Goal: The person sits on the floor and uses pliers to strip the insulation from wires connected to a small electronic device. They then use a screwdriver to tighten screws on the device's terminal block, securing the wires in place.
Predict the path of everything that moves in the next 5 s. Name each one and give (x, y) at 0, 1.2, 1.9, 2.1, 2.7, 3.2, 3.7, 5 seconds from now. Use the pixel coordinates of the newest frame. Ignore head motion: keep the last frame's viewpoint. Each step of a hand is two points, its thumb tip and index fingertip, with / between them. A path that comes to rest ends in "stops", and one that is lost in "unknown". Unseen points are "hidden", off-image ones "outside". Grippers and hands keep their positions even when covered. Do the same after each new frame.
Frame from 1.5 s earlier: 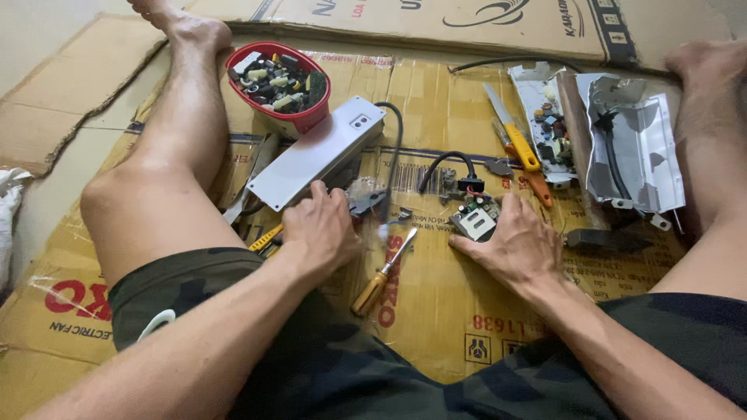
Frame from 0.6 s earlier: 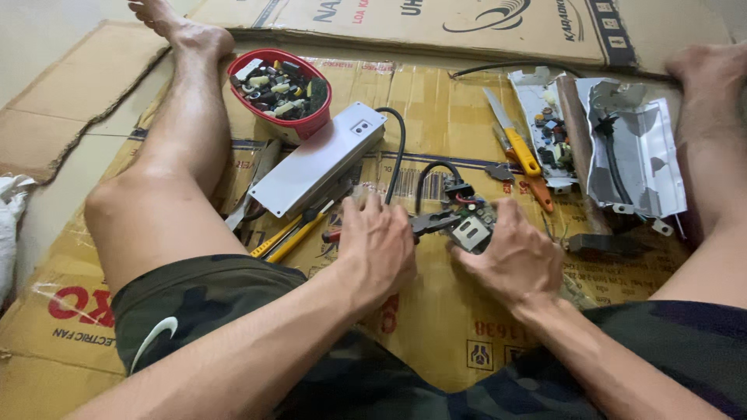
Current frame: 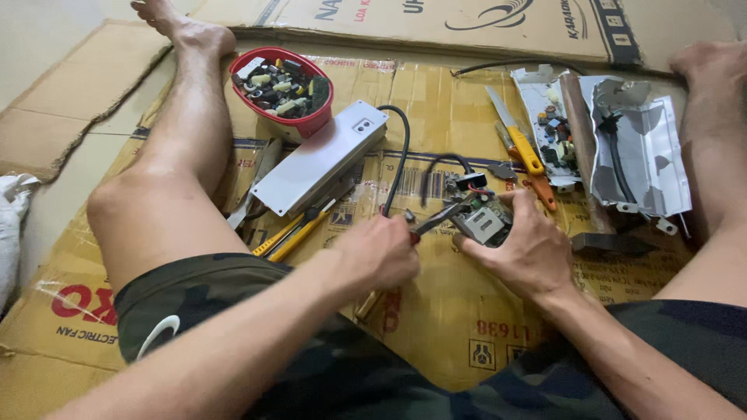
red and black pliers: (417, 231) (383, 256) (402, 260) stops
circuit board with metal heatsink and short black cable: (489, 229) (464, 232) (466, 238) (466, 238) (471, 231) (470, 233) (470, 234) (473, 229)
left hand: (404, 257)/(396, 257) (414, 276)/(414, 281) (428, 226)/(423, 214) (424, 227)/(424, 221) (328, 129)/(326, 132) (408, 276)/(391, 249) (397, 274)/(385, 256) (400, 269)/(385, 257)
right hand: (462, 238)/(503, 199) (439, 196)/(435, 191) (430, 205)/(422, 207) (428, 212)/(427, 213) (444, 228)/(466, 200) (457, 228)/(458, 215) (455, 232)/(464, 223) (468, 222)/(468, 218)

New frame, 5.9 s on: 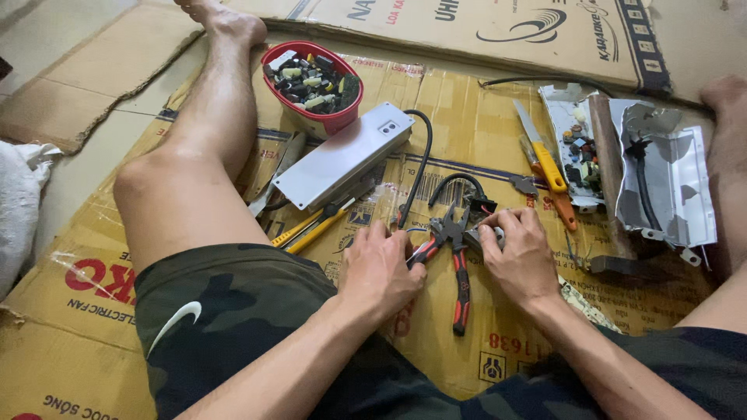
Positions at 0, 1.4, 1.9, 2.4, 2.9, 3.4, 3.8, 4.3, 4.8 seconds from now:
red and black pliers: (446, 257) (446, 257) (446, 257) (429, 239) (407, 243) stops
amber-handled screwdriver: hidden hidden hidden (373, 263) (371, 257) (417, 244) (441, 254) hidden hidden
circuit board with metal heatsink and short black cable: (491, 240) (485, 244) (487, 248) (493, 251) (491, 253) (488, 262) (486, 262) (490, 262) (482, 264)
left hand: (419, 269)/(405, 260) (418, 269)/(405, 262) (418, 271)/(402, 259) (394, 235)/(385, 225) (368, 224)/(363, 205) (409, 228)/(424, 232) (447, 252)/(449, 255) (468, 237)/(460, 234) (484, 235)/(460, 244)
right hand: (484, 230)/(485, 227) (479, 230)/(484, 226) (479, 227)/(491, 220) (478, 271)/(490, 229) (459, 267)/(489, 234) (457, 274)/(479, 243) (456, 270)/(474, 238) (471, 273)/(483, 247) (467, 283)/(478, 240)

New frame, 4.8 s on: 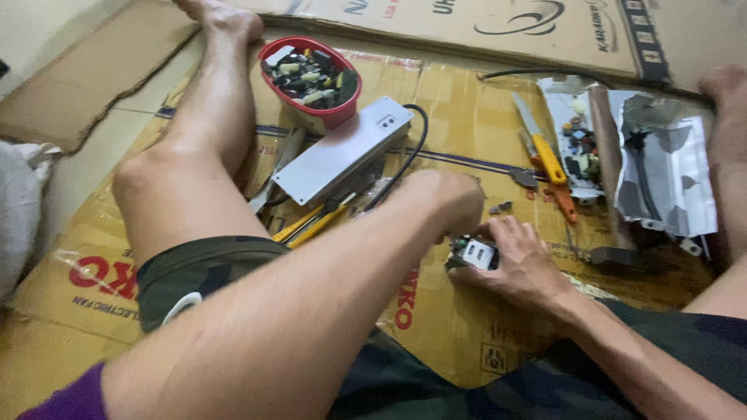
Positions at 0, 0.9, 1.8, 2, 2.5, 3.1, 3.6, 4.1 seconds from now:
amber-handled screwdriver: hidden hidden hidden (418, 230) (440, 236) hidden hidden hidden
circuit board with metal heatsink and short black cable: (481, 255) (482, 242) (487, 241) (483, 245) (469, 245) (474, 247) stops
left hand: (483, 226)/(459, 236) (443, 221)/(445, 226) (459, 237)/(459, 243) (426, 232)/(424, 238) (448, 238)/(450, 246) (452, 230)/(436, 231) (459, 207)/(454, 215) (453, 235)/(438, 249)
right hand: (466, 275)/(476, 232) (455, 256)/(473, 217) (463, 260)/(477, 219) (461, 260)/(477, 223) (459, 257)/(460, 223) (460, 271)/(473, 229) (460, 267)/(470, 232) (463, 263)/(465, 228)

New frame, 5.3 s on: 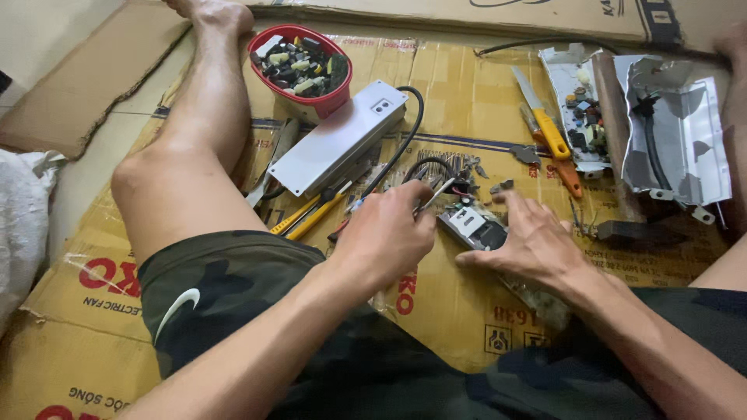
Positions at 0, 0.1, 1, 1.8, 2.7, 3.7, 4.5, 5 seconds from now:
amber-handled screwdriver: (420, 208) (419, 209) (450, 207) (486, 193) hidden (453, 202) (445, 219) (440, 231)
circuit board with metal heatsink and short black cable: (483, 232) (482, 234) (497, 229) (486, 234) (501, 237) (485, 239) (490, 244) (483, 241)
left hand: (427, 212)/(432, 197) (429, 212)/(433, 200) (466, 204)/(470, 207) (494, 196)/(469, 206) (478, 215)/(469, 222) (456, 197)/(450, 198) (474, 243)/(465, 225) (451, 238)/(458, 247)
right hand: (462, 266)/(494, 206) (459, 266)/(499, 212) (472, 231)/(514, 225) (463, 242)/(501, 232) (474, 246)/(503, 234) (469, 257)/(500, 227) (460, 269)/(496, 239) (469, 261)/(499, 243)

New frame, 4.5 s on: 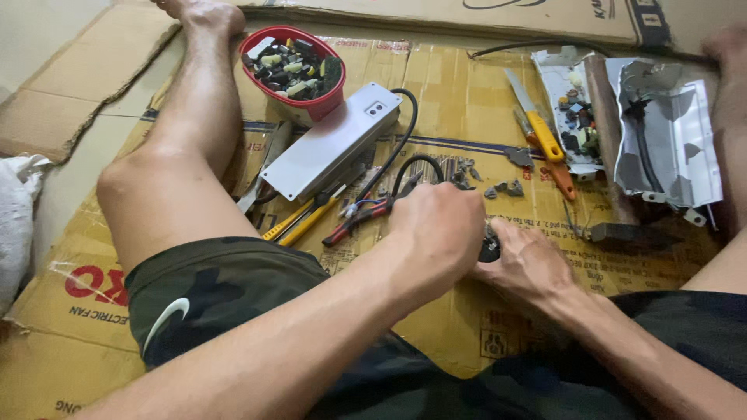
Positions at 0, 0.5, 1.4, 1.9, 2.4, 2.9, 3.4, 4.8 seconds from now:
amber-handled screwdriver: (442, 224) (437, 235) hidden hidden hidden (436, 248) hidden hidden
circuit board with metal heatsink and short black cable: (487, 247) (479, 244) (484, 248) (469, 251) (477, 248) (471, 242) (477, 249) (483, 273)
left hand: (470, 247)/(462, 229) (448, 242)/(455, 251) (462, 235)/(451, 233) (444, 229)/(432, 239) (457, 259)/(443, 251) (442, 256)/(443, 264) (454, 216)/(446, 227) (435, 218)/(438, 235)
right hand: (456, 273)/(492, 243) (466, 264)/(495, 247) (445, 260)/(474, 246) (457, 266)/(478, 246) (473, 270)/(470, 238) (462, 255)/(486, 253) (462, 260)/(477, 257) (443, 211)/(436, 228)

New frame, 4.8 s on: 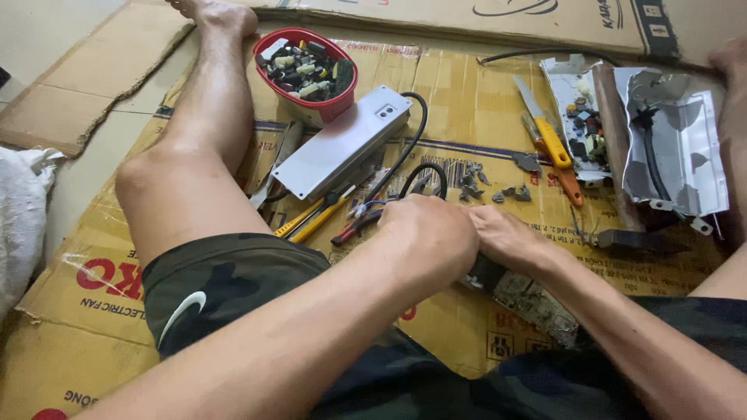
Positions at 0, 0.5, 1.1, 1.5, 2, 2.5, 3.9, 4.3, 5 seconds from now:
amber-handled screwdriver: hidden hidden (428, 252) (427, 252) (423, 238) (430, 242) (421, 249) (423, 243) (419, 239)
left hand: (440, 221)/(444, 237) (462, 257)/(451, 234) (440, 254)/(418, 264) (436, 254)/(420, 264) (443, 246)/(417, 251) (439, 240)/(422, 247) (435, 250)/(419, 263) (429, 242)/(427, 259) (429, 236)/(424, 252)
right hand: (449, 213)/(441, 230) (458, 247)/(458, 227) (454, 219)/(455, 243) (471, 224)/(468, 235) (463, 230)/(462, 241) (459, 236)/(462, 248) (461, 238)/(457, 248) (455, 248)/(460, 249) (444, 240)/(448, 240)

